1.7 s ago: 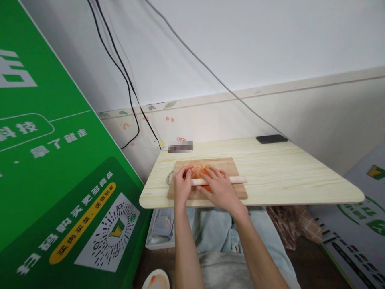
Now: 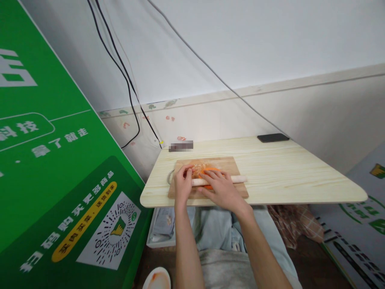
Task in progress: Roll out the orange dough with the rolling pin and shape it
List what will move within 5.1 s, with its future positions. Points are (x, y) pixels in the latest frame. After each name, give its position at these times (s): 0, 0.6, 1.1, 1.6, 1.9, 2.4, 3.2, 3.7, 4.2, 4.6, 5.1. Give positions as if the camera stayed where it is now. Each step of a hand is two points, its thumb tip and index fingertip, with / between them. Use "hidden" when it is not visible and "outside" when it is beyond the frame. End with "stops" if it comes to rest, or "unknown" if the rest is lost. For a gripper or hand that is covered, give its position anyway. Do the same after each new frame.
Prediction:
right hand: (198, 186)/(198, 175) (198, 184)/(198, 174) (198, 183)/(198, 175) (198, 180)/(200, 175) (197, 177)/(201, 174) (197, 176)/(201, 174) (197, 176)/(201, 174) (198, 180)/(200, 173) (206, 181)/(204, 174) (202, 176)/(203, 170) (203, 182)/(201, 173)

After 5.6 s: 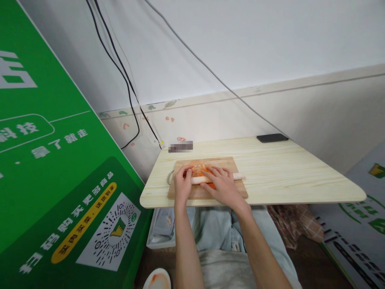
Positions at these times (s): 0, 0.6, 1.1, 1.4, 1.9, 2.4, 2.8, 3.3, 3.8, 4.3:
left hand: (189, 169)/(193, 167) (189, 169)/(193, 167) (189, 169)/(193, 167) (190, 169)/(194, 167) (190, 169)/(193, 167) (189, 169)/(193, 167) (187, 161)/(189, 163) (185, 151)/(184, 153) stops

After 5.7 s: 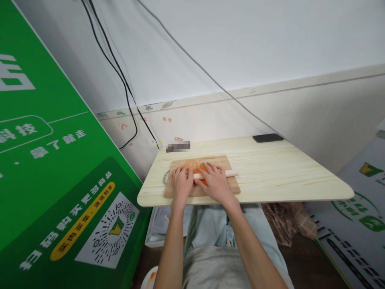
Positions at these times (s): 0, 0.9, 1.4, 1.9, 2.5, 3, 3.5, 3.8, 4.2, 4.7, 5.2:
wooden rolling pin: (208, 175) (205, 175) (222, 164) (229, 160) (228, 158) (225, 157) (224, 158) (225, 158) (225, 160) (223, 159) (225, 161)
orange dough: (202, 173) (201, 172) (215, 163) (223, 162) (224, 161) (225, 159) (224, 159) (225, 160) stops
wooden cutting board: (202, 176) (202, 176) (215, 165) (222, 161) stops
left hand: (189, 168)/(191, 171) (190, 167)/(193, 170) (208, 161)/(210, 163) (214, 151)/(216, 157) (216, 153)/(218, 152) (209, 151)/(213, 150) (207, 155)/(215, 153) (209, 153)/(215, 152) (210, 153)/(216, 153) (214, 152)/(214, 152) (213, 150)/(212, 149)
right hand: (196, 178)/(197, 169) (197, 178)/(198, 167) (213, 169)/(213, 158) (219, 162)/(222, 154) (221, 161)/(222, 150) (240, 151)/(238, 152) (244, 150)/(239, 150) (243, 151)/(238, 153) (241, 153)/(235, 151) (232, 152)/(231, 156) (231, 155)/(231, 159)

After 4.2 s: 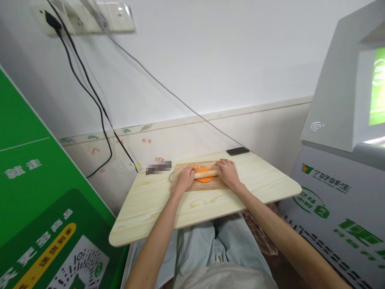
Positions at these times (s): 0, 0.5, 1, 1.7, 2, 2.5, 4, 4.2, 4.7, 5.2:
wooden rolling pin: (206, 174) (203, 174) (205, 176) (205, 186) (202, 181) (204, 185) (204, 186) (204, 187) (206, 188) (207, 190)
orange dough: (205, 176) (205, 175) (204, 178) (196, 181) (193, 182) (197, 180) (194, 186) (194, 187) (194, 191) (198, 184)
wooden cutting board: (201, 176) (201, 176) (201, 176) (195, 188) stops
left hand: (191, 170)/(196, 169) (194, 168)/(195, 168) (194, 166)/(192, 165) (185, 172)/(183, 175) (183, 171)/(183, 175) (184, 172)/(183, 175) (184, 172)/(184, 176) stops
right hand: (218, 166)/(213, 165) (210, 166)/(211, 170) (210, 169)/(210, 173) (194, 187)/(193, 178) (189, 180)/(191, 182) (187, 186)/(191, 178) (186, 193)/(188, 180) (187, 193)/(188, 181) (188, 192)/(188, 183) (186, 201)/(187, 186)

